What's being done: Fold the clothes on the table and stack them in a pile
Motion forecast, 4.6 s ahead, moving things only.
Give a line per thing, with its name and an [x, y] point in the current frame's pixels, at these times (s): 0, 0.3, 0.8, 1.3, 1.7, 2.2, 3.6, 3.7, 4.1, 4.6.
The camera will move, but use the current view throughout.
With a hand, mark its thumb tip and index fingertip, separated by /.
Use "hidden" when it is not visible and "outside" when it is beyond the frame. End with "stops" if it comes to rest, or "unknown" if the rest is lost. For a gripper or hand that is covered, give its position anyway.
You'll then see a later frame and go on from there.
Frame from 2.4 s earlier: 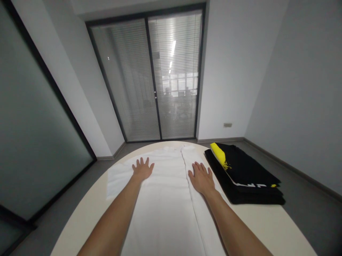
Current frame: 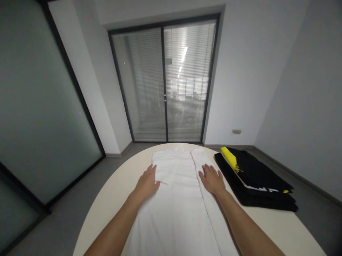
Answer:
white T-shirt: [178, 199] [177, 201] [175, 200] [176, 201] [177, 201] [176, 198] [178, 191] [178, 191] [178, 195] [177, 196]
left hand: [157, 182]/[156, 166] [148, 182]/[149, 173] [146, 180]/[151, 176] [149, 179]/[151, 177] [147, 180]/[151, 179] [150, 179]/[150, 176] [150, 181]/[156, 172] [153, 179]/[156, 172] stops
right hand: [201, 173]/[203, 167] [201, 172]/[203, 167] [194, 173]/[190, 167] [170, 179]/[168, 179] [171, 182]/[166, 181] [169, 180]/[166, 176] [162, 153]/[162, 151] [165, 153]/[168, 154] [174, 159]/[177, 159] [166, 162]/[168, 159]

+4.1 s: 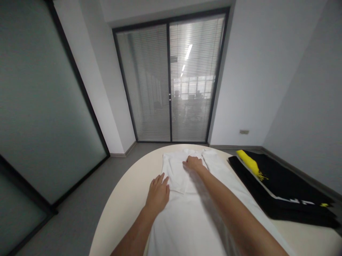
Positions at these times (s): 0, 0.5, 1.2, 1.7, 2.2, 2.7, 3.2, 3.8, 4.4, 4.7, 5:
white T-shirt: [191, 201] [191, 203] [190, 205] [191, 206] [199, 206] [204, 208] [208, 209] [208, 206] [213, 209] [211, 211] [208, 207]
left hand: [167, 185]/[168, 178] [166, 185]/[167, 177] [162, 180]/[161, 186] [172, 187]/[173, 183] [181, 196]/[184, 191] [183, 212]/[198, 214] [201, 214]/[208, 214] [206, 214]/[213, 219] [212, 238]/[223, 222] [207, 226]/[216, 216] [196, 208]/[202, 199]
right hand: [185, 162]/[188, 162] [178, 166]/[179, 163] [172, 174]/[174, 167] [166, 169]/[171, 166] [178, 164]/[178, 168] [187, 164]/[188, 166] [196, 165]/[197, 161] [195, 165]/[193, 157] [205, 167]/[202, 163] [201, 178]/[205, 169] [197, 171]/[204, 164]

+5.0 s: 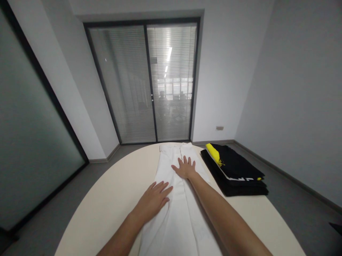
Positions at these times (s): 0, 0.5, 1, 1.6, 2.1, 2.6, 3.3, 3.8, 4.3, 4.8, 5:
white T-shirt: [180, 196] [179, 198] [182, 212] [184, 211] [184, 210] [183, 208] [186, 211] [185, 209] [186, 213] [185, 207] [185, 206]
left hand: [167, 198]/[173, 189] [162, 229]/[157, 227] outside outside outside outside outside outside/[210, 246] outside [184, 233]/[183, 204] [184, 234]/[184, 204]
right hand: [172, 166]/[179, 158] [180, 167]/[177, 166] [181, 196]/[172, 193] [175, 193]/[173, 195] [178, 188]/[174, 185] [174, 176]/[176, 180] [177, 177]/[175, 172] [178, 179]/[179, 170] [180, 192]/[181, 183] [175, 174]/[179, 177] [174, 175]/[177, 177]

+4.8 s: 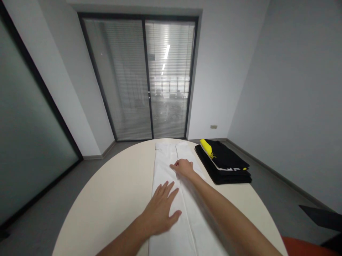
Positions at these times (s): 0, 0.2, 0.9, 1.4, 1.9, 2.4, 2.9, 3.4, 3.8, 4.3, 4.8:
white T-shirt: [180, 193] [180, 192] [180, 192] [180, 191] [182, 191] [179, 184] [178, 178] [178, 176] [178, 176] [179, 177] [178, 180]
left hand: [178, 213]/[178, 190] [178, 215]/[179, 190] [182, 211]/[185, 213] [184, 217]/[192, 203] [189, 224]/[194, 205] [181, 208]/[184, 187] [182, 209]/[183, 187] [181, 208]/[182, 187] [173, 201]/[172, 180] [174, 203]/[173, 181] [177, 198]/[174, 179]

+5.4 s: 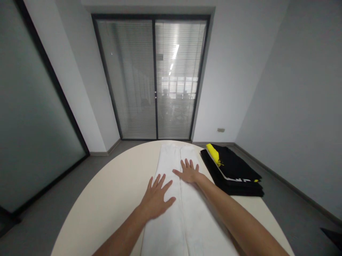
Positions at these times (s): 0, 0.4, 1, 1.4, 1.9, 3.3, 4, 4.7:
white T-shirt: [181, 193] [178, 189] [180, 195] [179, 196] [180, 199] [179, 195] [181, 197] [180, 182]
left hand: [174, 198]/[172, 181] [175, 202]/[173, 186] [180, 210]/[176, 189] [173, 210]/[176, 195] [160, 204]/[163, 195] [148, 214]/[143, 216] [151, 199]/[151, 193] [154, 180]/[151, 174]
right hand: [174, 169]/[182, 161] [173, 161]/[179, 155] [181, 175]/[188, 165] [181, 171]/[185, 163] [194, 205]/[190, 201] [213, 217]/[207, 208] [220, 211]/[214, 202] [209, 179]/[207, 173]

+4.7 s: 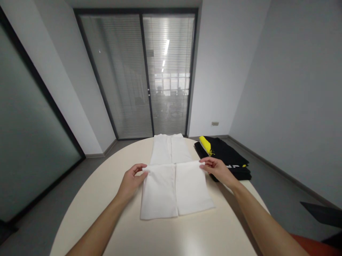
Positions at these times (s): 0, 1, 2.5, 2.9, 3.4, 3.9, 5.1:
white T-shirt: [174, 172] [174, 177] [174, 183] [173, 178] [173, 176] stops
left hand: [149, 172]/[146, 168] [152, 180]/[150, 178] [152, 201]/[155, 198] [153, 191]/[156, 196] [158, 181]/[156, 188] [157, 178]/[156, 183] [153, 175]/[154, 177]
right hand: [201, 167]/[200, 163] [198, 181]/[202, 179] [183, 242]/[175, 230] [181, 195]/[175, 192] [179, 177]/[179, 175] [220, 235]/[193, 189] [200, 178]/[200, 177]

